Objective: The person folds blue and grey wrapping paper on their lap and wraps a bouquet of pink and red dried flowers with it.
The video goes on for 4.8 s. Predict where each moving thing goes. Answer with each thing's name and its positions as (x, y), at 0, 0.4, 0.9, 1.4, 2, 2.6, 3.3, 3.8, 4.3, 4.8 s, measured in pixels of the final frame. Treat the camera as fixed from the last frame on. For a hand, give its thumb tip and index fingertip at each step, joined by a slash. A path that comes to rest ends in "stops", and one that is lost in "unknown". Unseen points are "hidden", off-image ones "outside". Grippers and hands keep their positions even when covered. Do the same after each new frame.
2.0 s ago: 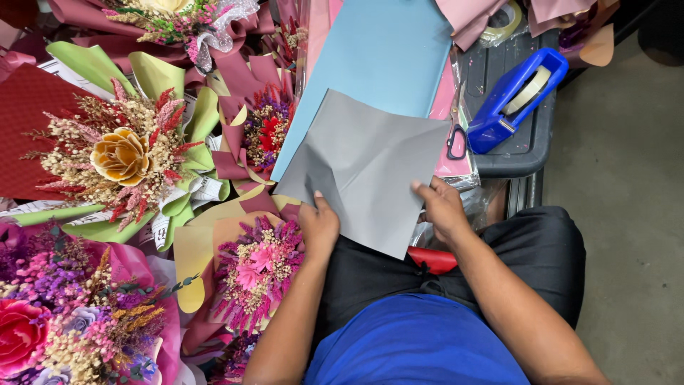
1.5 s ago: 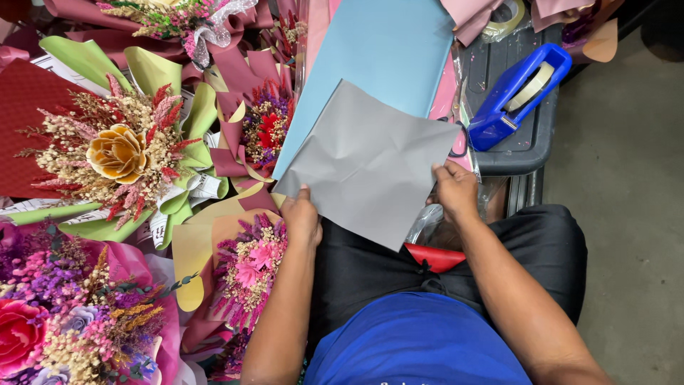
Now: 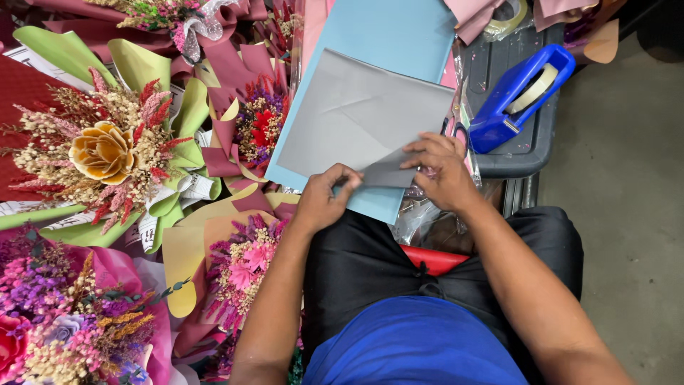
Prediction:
blue and grey wrapping paper sheet: (366, 126) (387, 146) (381, 137) (367, 143) (374, 138) (371, 136) (377, 135) (377, 140) (374, 138) (376, 154)
left hand: (361, 181)/(361, 180) (355, 177)/(354, 175) (347, 163)/(344, 160) (329, 168)/(324, 166) (341, 161)/(336, 159) (341, 165)/(337, 159) (353, 152)/(367, 140) (363, 161)/(373, 152) (377, 169)/(377, 152) (378, 180)/(372, 178)
right hand: (416, 176)/(405, 169) (399, 154)/(399, 147) (397, 149)/(401, 130) (431, 156)/(432, 157) (408, 157)/(410, 141) (392, 145)/(395, 132) (394, 139)/(387, 143) (395, 116)/(391, 105) (388, 108)/(386, 104) (392, 153)/(392, 156)

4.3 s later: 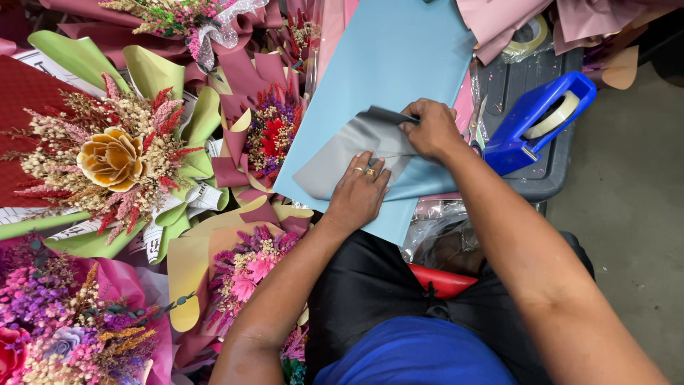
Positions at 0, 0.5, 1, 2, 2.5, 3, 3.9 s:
blue and grey wrapping paper sheet: (387, 155) (389, 173) (388, 175) (393, 175) (409, 168) (425, 189) (428, 202)
left hand: (389, 188)/(390, 169) (389, 199)/(384, 195) (391, 208)/(388, 185) (384, 162)/(386, 151) (397, 172)/(384, 170) (419, 200)/(413, 188) (426, 225)/(421, 216)
right hand: (403, 125)/(401, 121) (407, 174)/(406, 176) (394, 158)/(399, 160) (399, 166)/(427, 129) (429, 177)/(447, 159) (445, 198)/(441, 185) (428, 216)/(440, 209)

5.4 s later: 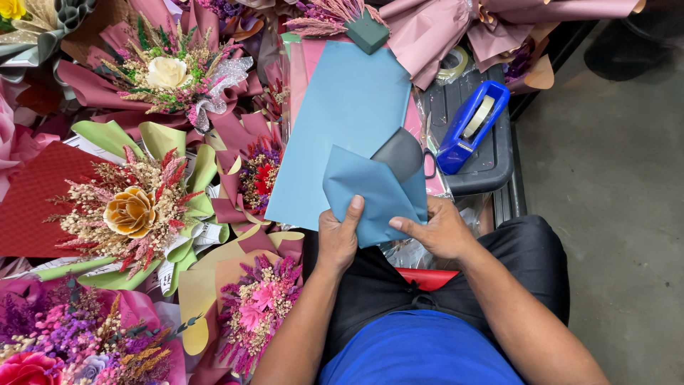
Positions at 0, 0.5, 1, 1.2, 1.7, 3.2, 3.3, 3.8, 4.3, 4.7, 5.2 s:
blue and grey wrapping paper sheet: (378, 190) (377, 206) (373, 223) (387, 201) (364, 183) (402, 210) (403, 208) (398, 219) (368, 195) (359, 192) (353, 206)
left hand: (361, 191)/(362, 223) (352, 186)/(346, 197) (315, 169)/(304, 156) (287, 178)/(279, 178) (380, 221)/(383, 224) (376, 226)/(375, 248) (379, 228)/(376, 248) (379, 237)/(370, 250) (337, 202)/(336, 208) (330, 204)/(326, 210) (333, 209)/(329, 214)
right hand: (390, 222)/(396, 220) (391, 225)/(397, 232) (386, 235)/(395, 238) (400, 217)/(408, 224) (380, 253)/(381, 201) (410, 202)/(416, 200) (412, 200)/(418, 195) (418, 197)/(424, 194) (414, 180)/(425, 163) (325, 226)/(320, 195) (350, 185)/(349, 160)

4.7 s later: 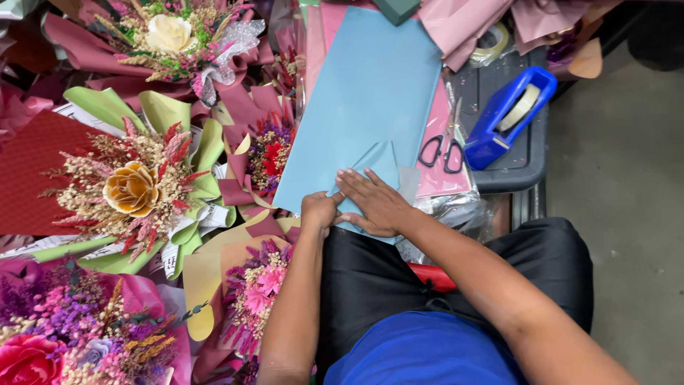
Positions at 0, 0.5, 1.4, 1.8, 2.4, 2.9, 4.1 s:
blue and grey wrapping paper sheet: (376, 182) (369, 195) (384, 152) (361, 141) (356, 162) (368, 161) (374, 175)
left hand: (344, 191)/(338, 196) (346, 197)/(341, 200) (356, 187)/(354, 186) (366, 181)/(360, 191) (359, 191)/(354, 202) (376, 203)/(371, 215) (363, 212)/(363, 203)
right hand: (340, 218)/(336, 184) (367, 174)/(367, 146) (393, 168)/(393, 174) (373, 158)/(376, 164) (367, 193)/(373, 161) (375, 199)/(373, 201) (405, 206)/(406, 211)

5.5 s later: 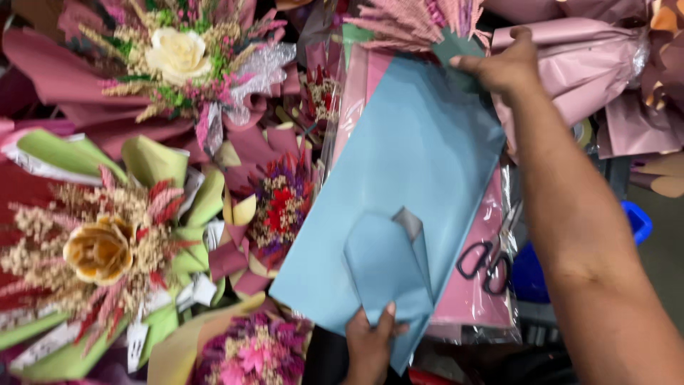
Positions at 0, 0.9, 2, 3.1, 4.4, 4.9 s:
blue and grey wrapping paper sheet: (388, 267) (378, 220) (362, 216) (356, 216) (330, 242) (336, 227)
pink and red dried flower bouquet: (430, 30) (354, 177) (353, 171) (352, 170) (408, 184) (402, 169)
left hand: (391, 305)/(392, 299) (375, 252)/(371, 248) (369, 241)/(347, 246) (360, 244)/(344, 242) (324, 248)/(323, 215) (318, 217)/(343, 178)
right hand: (450, 61)/(508, 32) (380, 248)/(416, 212) (396, 220)/(388, 222) (381, 239)/(382, 224) (386, 269)/(399, 249) (425, 238)/(443, 229)

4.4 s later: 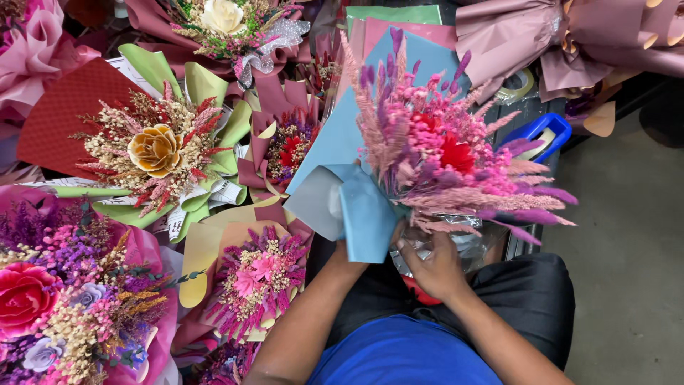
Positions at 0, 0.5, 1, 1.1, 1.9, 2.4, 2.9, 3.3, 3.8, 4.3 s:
blue and grey wrapping paper sheet: (347, 209) (359, 189) (371, 174) (373, 164) (400, 163) (372, 151) (369, 182) (378, 190) (364, 215) (354, 181)
pink and red dried flower bouquet: (433, 155) (431, 135) (439, 137) (446, 124) (439, 128) (436, 107) (427, 122) (426, 123) (396, 140) (367, 107)
pink dried flower stem: hidden hidden hidden hidden hidden hidden hidden (446, 192) (459, 281) (497, 274)
left hand: (343, 210)/(342, 185) (345, 174)/(371, 145) (347, 167)/(355, 144) (379, 171)/(375, 158) (399, 189)/(356, 138) (424, 195)/(376, 145) (425, 198)/(399, 176) (416, 207)/(395, 185) (423, 200)/(403, 177) (422, 203)/(404, 179)
right hand: (397, 242)/(411, 226) (446, 201)/(462, 198) (335, 234)/(379, 190) (376, 170)/(391, 175) (443, 204)/(476, 193) (475, 225)/(483, 223) (419, 204)/(422, 204) (410, 194)/(422, 198) (436, 237)/(436, 226) (445, 222)/(446, 215)

